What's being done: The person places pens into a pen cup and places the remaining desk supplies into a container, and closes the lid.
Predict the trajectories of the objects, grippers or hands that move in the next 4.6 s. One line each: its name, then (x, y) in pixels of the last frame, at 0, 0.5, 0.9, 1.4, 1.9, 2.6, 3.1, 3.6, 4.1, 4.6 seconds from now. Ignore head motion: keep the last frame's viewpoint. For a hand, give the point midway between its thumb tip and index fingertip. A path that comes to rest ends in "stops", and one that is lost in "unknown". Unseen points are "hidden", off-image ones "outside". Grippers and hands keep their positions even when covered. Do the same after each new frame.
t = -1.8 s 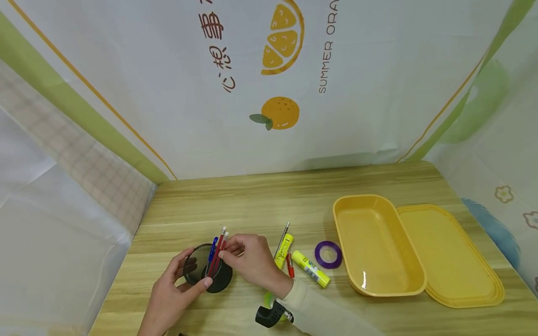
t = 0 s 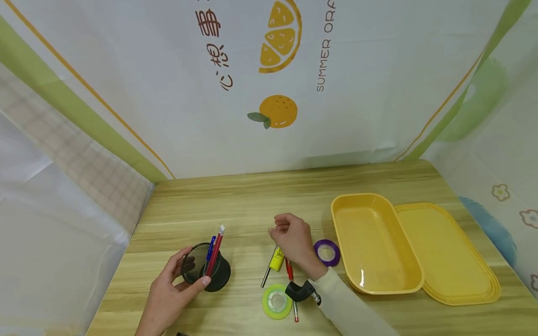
black pencil with white eraser: (271, 263) (271, 263) (274, 254) (273, 254) (273, 256) (274, 249) (273, 245) (272, 239) (263, 234) (244, 236)
right hand: (267, 226) (277, 220) (279, 222) (276, 224) (279, 225) (276, 215) (274, 210) (273, 203) (267, 199) (251, 202)

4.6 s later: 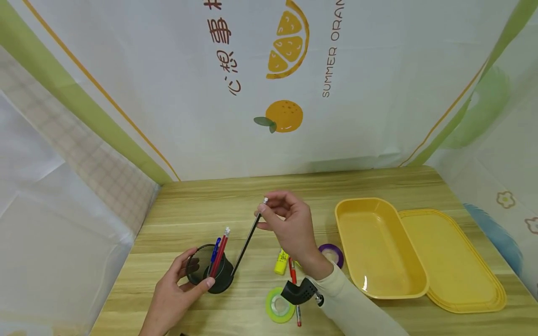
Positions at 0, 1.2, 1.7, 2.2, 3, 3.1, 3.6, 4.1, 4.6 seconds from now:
black pencil with white eraser: (250, 237) (223, 255) stops
right hand: (257, 204) (224, 234) (223, 237) (226, 237) (249, 233) (251, 234) (264, 241) (276, 257) (285, 276)

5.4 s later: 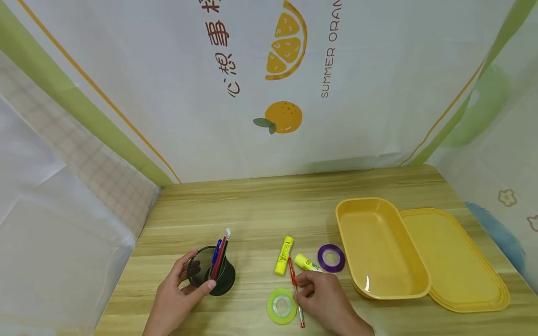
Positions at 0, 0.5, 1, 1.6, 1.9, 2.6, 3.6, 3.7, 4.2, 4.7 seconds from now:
red capped pen: (297, 292) (298, 293) (300, 295) (301, 295) (303, 296) (301, 294) (302, 283) (302, 283) (302, 276) (292, 266)
right hand: (289, 293) (290, 292) (294, 293) (293, 292) (296, 289) (297, 292) (296, 285) (296, 284) (295, 274) (286, 265)

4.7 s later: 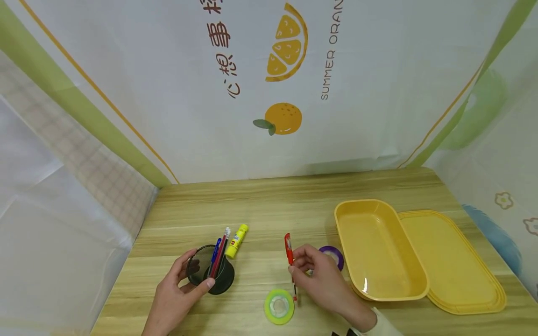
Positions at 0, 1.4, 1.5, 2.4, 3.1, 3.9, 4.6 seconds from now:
red capped pen: (292, 267) (259, 238) (257, 236) (226, 242) (221, 249) (219, 263) (220, 264)
right hand: (285, 266) (253, 238) (252, 237) (223, 239) (219, 247) (219, 250) (230, 243)

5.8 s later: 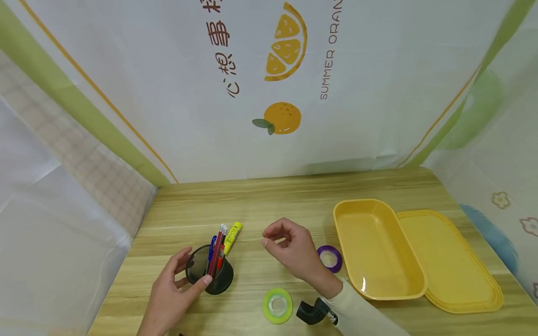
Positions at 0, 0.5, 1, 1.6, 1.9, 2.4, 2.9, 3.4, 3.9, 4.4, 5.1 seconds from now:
yellow glue stick: (231, 238) (231, 238) (231, 238) (231, 238) (231, 238) (231, 238) (231, 238) (231, 238) (231, 239) (229, 240) (217, 235)
left hand: (197, 260) (181, 252) (187, 240) (201, 235) (208, 235) (213, 238) (215, 237) (218, 239) (223, 242) (221, 241) (213, 235)
right hand: (259, 239) (287, 238) (337, 233) (403, 244) (418, 253) (417, 262) (413, 267) stops

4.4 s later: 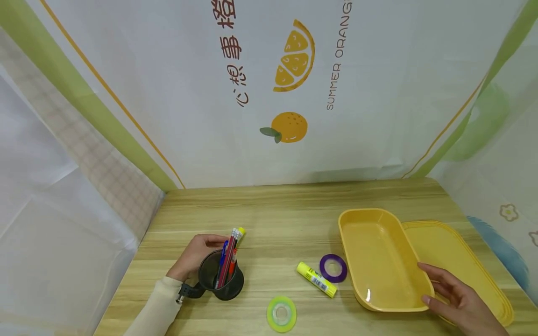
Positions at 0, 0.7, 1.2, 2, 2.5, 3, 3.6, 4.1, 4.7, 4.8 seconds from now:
yellow glue stick: (238, 240) (226, 236) (214, 232) (201, 225) (212, 225) (244, 232) (280, 243) (305, 248) (329, 257) (332, 258)
left hand: (226, 246) (218, 239) (206, 236) (193, 229) (203, 230) (236, 237) (272, 246) (298, 249) (323, 257) (326, 258)

